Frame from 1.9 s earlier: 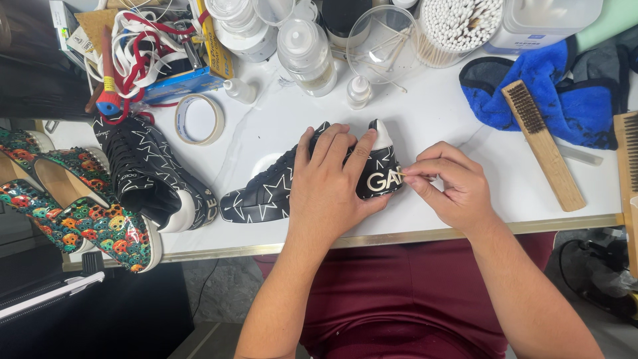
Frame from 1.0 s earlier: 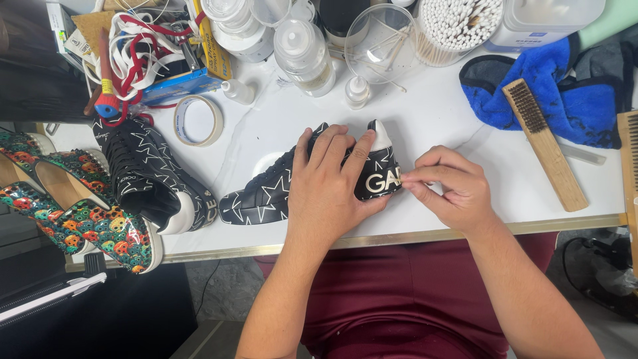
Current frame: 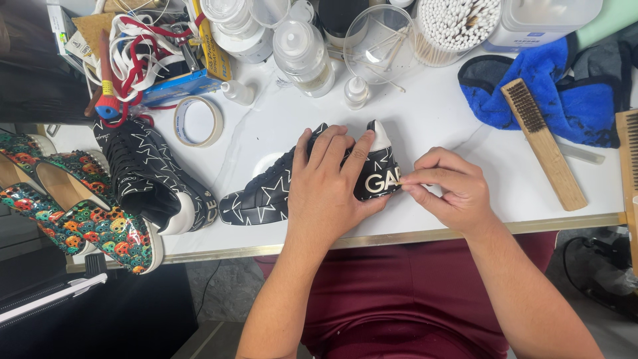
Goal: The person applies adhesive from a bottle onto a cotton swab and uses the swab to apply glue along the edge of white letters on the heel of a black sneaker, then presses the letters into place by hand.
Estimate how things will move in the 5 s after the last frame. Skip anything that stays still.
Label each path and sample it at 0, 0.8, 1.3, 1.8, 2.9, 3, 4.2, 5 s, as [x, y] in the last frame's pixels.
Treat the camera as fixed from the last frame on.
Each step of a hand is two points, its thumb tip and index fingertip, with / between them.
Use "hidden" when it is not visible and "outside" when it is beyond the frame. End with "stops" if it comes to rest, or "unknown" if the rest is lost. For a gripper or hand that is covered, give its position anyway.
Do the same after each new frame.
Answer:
wooden cotton swab: [401, 182] [401, 170] [400, 169] [401, 174] [403, 176] [403, 174] [401, 173] [396, 177]
left hand: [384, 196]/[371, 133] [386, 197]/[372, 133] [384, 196]/[371, 132] [385, 197]/[372, 132] [384, 195]/[370, 133] [384, 194]/[370, 133] [384, 180]/[355, 129] [385, 179]/[355, 128]
right hand: [404, 187]/[404, 178] [405, 170]/[404, 164] [403, 171]/[401, 164] [406, 170]/[403, 169] [406, 172]/[405, 170] [406, 172]/[404, 170] [404, 179]/[407, 175] [401, 183]/[404, 176]

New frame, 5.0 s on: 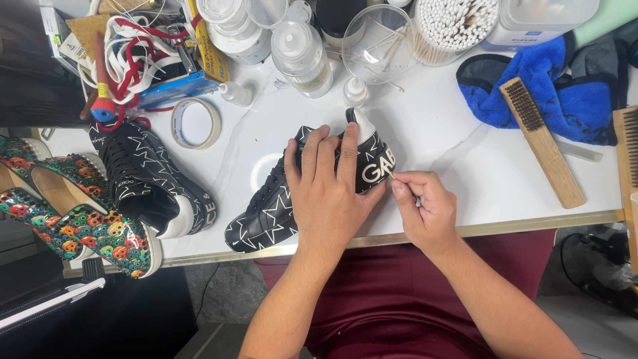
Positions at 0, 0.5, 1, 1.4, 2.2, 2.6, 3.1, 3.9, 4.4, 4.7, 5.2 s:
right hand: [398, 182]/[401, 175] [400, 181]/[400, 175] [398, 182]/[398, 176] [399, 181]/[399, 177] [402, 179]/[402, 175] [399, 177]/[400, 173] [405, 177]/[405, 171] [387, 189]/[391, 179] [388, 186]/[393, 178] stops

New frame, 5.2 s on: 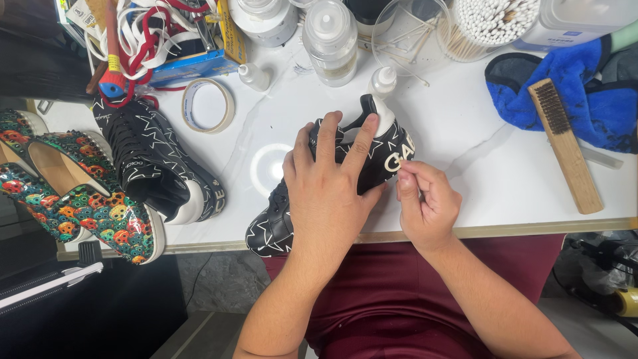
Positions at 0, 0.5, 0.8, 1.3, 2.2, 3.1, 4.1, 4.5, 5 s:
black star-patterned sneaker: [327, 177] [328, 177] [328, 177] [325, 197] stops
wooden cotton swab: [401, 165] [399, 166] [393, 172] [486, 148] [446, 94] [439, 101] [436, 103] [442, 96] [435, 110]
small white glue bottle: [383, 82] [383, 82] [383, 82] [383, 82] [372, 94] [392, 104] [391, 109] [386, 98] [363, 98]
left hand: [378, 189]/[373, 118] [378, 190]/[373, 117] [379, 190]/[376, 117] [368, 209]/[389, 184] [386, 108]/[375, 74] [382, 119]/[406, 85] [380, 125]/[406, 92] [383, 119]/[390, 81] [367, 118]/[357, 70]
right hand: [404, 173]/[407, 163] [404, 174]/[405, 164] [402, 177]/[404, 166] [477, 153]/[481, 151] [454, 104]/[467, 103] [450, 109]/[463, 112] [448, 109]/[462, 116] [457, 104]/[459, 111] [447, 115]/[452, 117]

